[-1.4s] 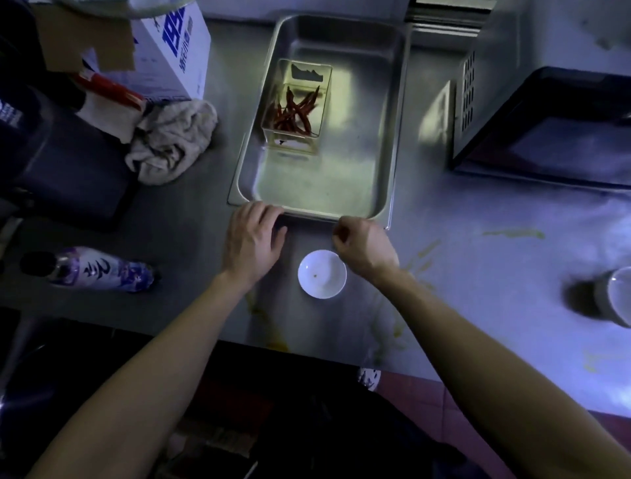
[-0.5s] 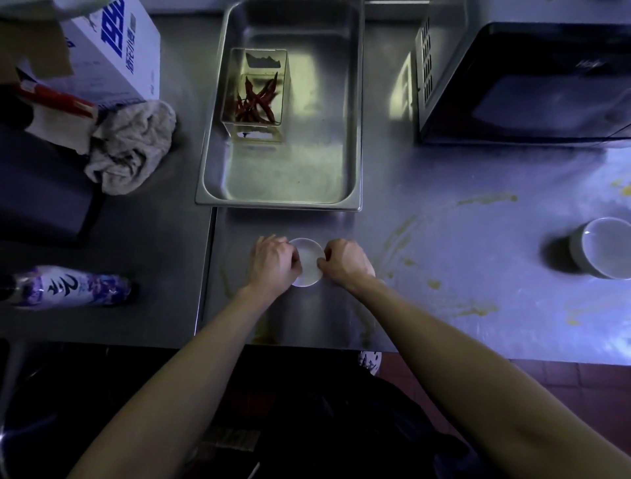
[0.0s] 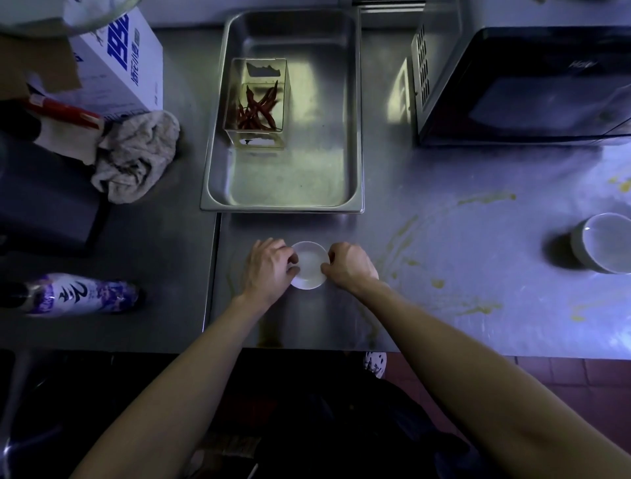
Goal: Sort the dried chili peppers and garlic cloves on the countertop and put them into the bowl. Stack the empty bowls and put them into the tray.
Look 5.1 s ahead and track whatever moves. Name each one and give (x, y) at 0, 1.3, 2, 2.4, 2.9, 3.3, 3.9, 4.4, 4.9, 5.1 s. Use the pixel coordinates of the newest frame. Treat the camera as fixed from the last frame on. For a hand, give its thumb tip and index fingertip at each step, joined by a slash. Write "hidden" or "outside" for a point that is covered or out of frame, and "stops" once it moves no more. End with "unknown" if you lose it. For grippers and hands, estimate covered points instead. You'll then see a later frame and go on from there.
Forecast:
small white dish: (309, 265) (595, 322) outside outside outside outside outside outside outside outside
left hand: (294, 274)/(290, 266) (557, 301)/(546, 297) outside outside outside outside outside outside outside outside
right hand: (329, 267)/(331, 265) (617, 345)/(608, 341) outside outside outside outside outside outside outside outside

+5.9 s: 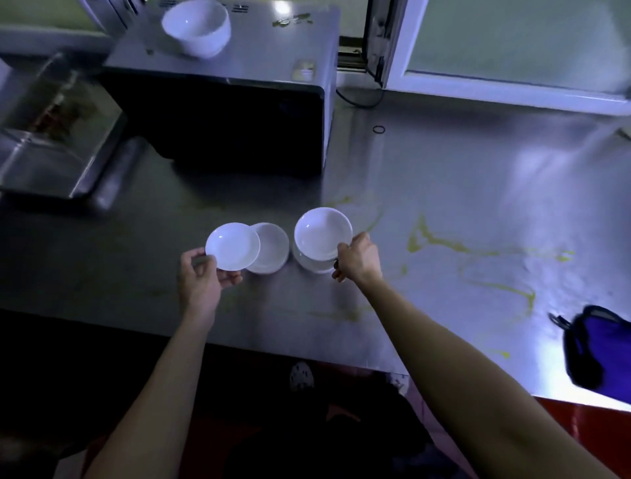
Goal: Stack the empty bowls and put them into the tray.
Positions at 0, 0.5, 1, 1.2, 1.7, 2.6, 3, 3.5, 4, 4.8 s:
small white dish: (233, 246) (216, 250) (210, 248) (214, 243) (209, 243) stops
white bowl: (322, 234) (316, 241) (300, 250) (300, 250) (300, 250) (300, 250) (300, 250) (300, 250) (300, 250) hidden
white bowl: (269, 248) (269, 248) (269, 248) (265, 249) (248, 239) (320, 239) (313, 244) (313, 244) (313, 244) hidden
white bowl: (197, 28) (197, 28) (197, 28) (197, 28) (197, 28) (197, 28) (197, 28) (204, 31) (306, 187) (325, 234)
left hand: (211, 259)/(206, 252) (194, 265)/(191, 257) (184, 262)/(187, 253) (187, 254)/(192, 246) (195, 236)/(199, 234) (276, 232)/(283, 230) (191, 204)/(195, 202) (168, 183)/(170, 180) (240, 220)/(239, 215) (320, 272)/(334, 204)
right hand: (348, 249)/(350, 248) (335, 247)/(347, 255) (286, 253)/(292, 269) (284, 262)/(289, 280) (267, 258)/(255, 273) (346, 237)/(353, 253) (243, 126)/(247, 141) (218, 38)/(225, 59) (329, 201)/(331, 203) (361, 242)/(354, 254)

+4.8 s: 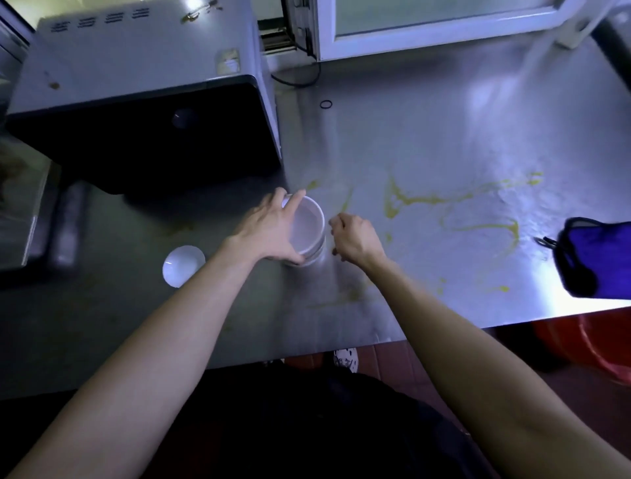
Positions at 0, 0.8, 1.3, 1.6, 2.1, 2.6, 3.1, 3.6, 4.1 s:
white bowl: (302, 225) (295, 226) (294, 227) (259, 223) (21, 236) outside outside outside outside
left hand: (307, 264)/(302, 192) (302, 216)/(270, 192) (261, 215)/(280, 227) (222, 211)/(246, 223) outside/(27, 236) outside outside outside outside
right hand: (340, 223)/(336, 236) (331, 217)/(328, 236) (319, 207)/(318, 220) (285, 201)/(286, 214) (26, 214)/(77, 219) outside outside outside/(8, 237) outside/(6, 266)

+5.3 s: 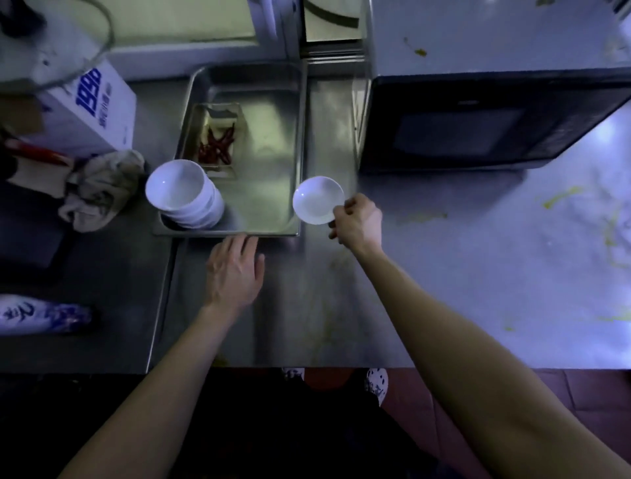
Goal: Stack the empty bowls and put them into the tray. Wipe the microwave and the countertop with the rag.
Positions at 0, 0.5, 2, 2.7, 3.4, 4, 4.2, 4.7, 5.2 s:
small white dish: (318, 200) (258, 209) stops
left hand: (258, 255)/(251, 242) (229, 266)/(228, 233) (406, 297)/(398, 283) outside outside outside outside outside outside
right hand: (345, 213)/(343, 213) (278, 200)/(277, 202) (469, 308)/(468, 304) outside outside outside outside outside outside

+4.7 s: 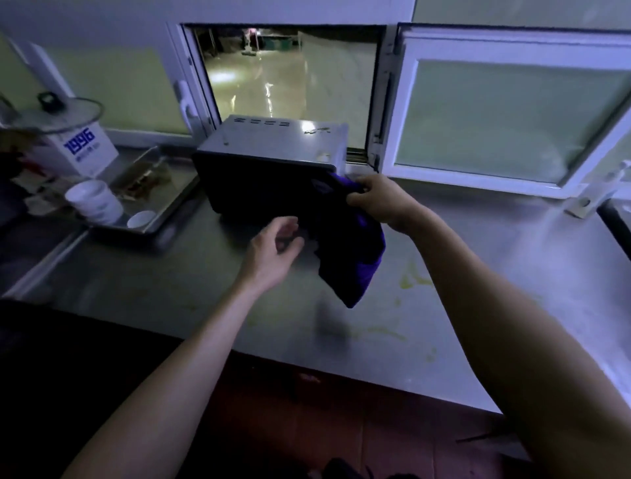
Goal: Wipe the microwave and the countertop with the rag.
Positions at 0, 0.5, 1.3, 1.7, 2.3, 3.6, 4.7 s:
purple rag: (347, 240) (231, 244) (106, 197) (75, 188) (145, 213) (147, 183) (210, 239)
left hand: (300, 241)/(298, 222) (214, 187)/(214, 188) (87, 131)/(97, 135) (57, 123)/(59, 137) (157, 177)/(160, 167) (144, 137)/(140, 128) (219, 203)/(217, 193)
right hand: (350, 203)/(349, 204) (257, 184)/(254, 193) (120, 193)/(165, 186) (143, 177)/(142, 186) (179, 154)/(174, 150) (179, 147)/(188, 141) (258, 200)/(259, 200)

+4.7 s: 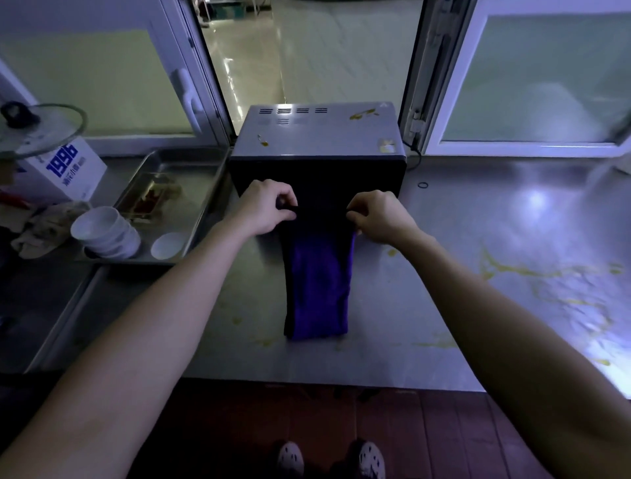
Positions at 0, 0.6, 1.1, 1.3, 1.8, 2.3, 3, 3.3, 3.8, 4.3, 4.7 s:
purple rag: (318, 275) (325, 273) (328, 261) (325, 275) (324, 286) (323, 291) (303, 185) (298, 143) (288, 142) (307, 122) (288, 126)
left hand: (296, 221)/(295, 211) (302, 238)/(302, 231) (316, 207)/(316, 201) (311, 236)/(311, 231) (297, 314)/(297, 305) (308, 287)/(295, 286) (286, 190)/(275, 191) (239, 163)/(239, 159) stops
right hand: (350, 213)/(348, 213) (355, 235)/(351, 233) (367, 212)/(361, 211) (360, 245)/(356, 244) (337, 309)/(343, 316) (344, 279)/(349, 263) (329, 163)/(332, 149) (268, 153)/(281, 133) (261, 145)/(265, 128) (285, 117)/(291, 106) (276, 123)/(273, 113)

